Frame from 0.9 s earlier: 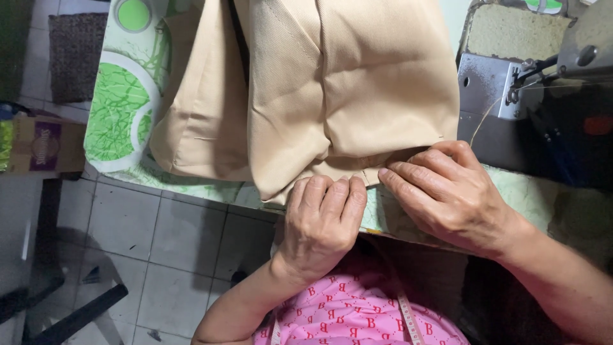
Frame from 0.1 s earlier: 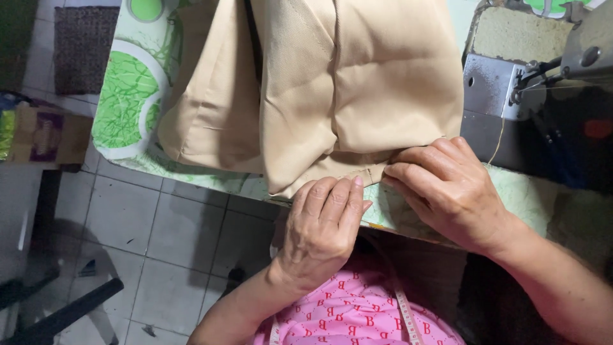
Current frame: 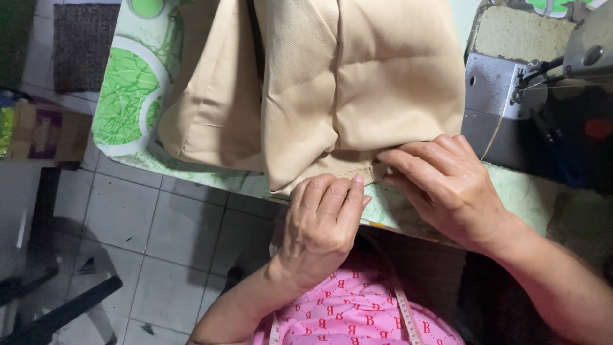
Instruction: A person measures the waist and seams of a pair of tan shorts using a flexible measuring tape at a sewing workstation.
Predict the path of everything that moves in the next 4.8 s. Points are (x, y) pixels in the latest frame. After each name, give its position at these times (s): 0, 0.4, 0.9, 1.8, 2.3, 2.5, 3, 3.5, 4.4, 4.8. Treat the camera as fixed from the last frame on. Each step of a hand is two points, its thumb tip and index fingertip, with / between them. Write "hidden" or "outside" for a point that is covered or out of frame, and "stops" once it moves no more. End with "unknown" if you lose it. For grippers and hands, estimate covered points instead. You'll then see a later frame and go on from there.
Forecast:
tan shorts: (323, 88) (321, 89) (318, 93) (317, 97) (317, 97) (315, 97) (317, 96) (311, 97) (308, 87) (317, 96)
left hand: (369, 192)/(361, 178) (369, 177)/(358, 175) (360, 187)/(368, 199) (354, 199)/(363, 204) (353, 196)/(363, 198) (351, 195)/(359, 197) (356, 186)/(353, 190) (362, 188)/(360, 198) (379, 155)/(364, 153) (411, 161)/(388, 167)
right hand: (389, 173)/(385, 156) (392, 174)/(385, 167) (395, 186)/(388, 182) (399, 189)/(386, 187) (393, 191)/(385, 184) (394, 191)/(385, 183) (398, 181)/(390, 178) (399, 196)/(373, 190) (365, 193)/(379, 184) (405, 197)/(405, 201)

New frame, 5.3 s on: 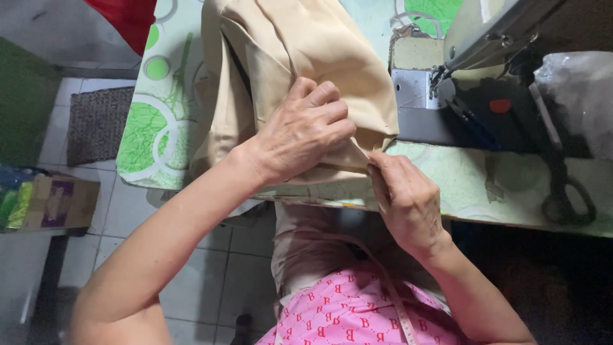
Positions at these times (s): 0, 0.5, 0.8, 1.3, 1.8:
tan shorts: (292, 86) (286, 84) (269, 84) (141, 119) (311, 91)
left hand: (353, 129)/(340, 131) (348, 123)/(337, 116) (330, 114)/(327, 109) (235, 71)/(238, 69) (425, 115)/(421, 122)
right hand: (372, 163)/(366, 159) (374, 154)/(372, 152) (362, 149)/(358, 147) (262, 124)/(268, 124) (401, 180)/(409, 178)

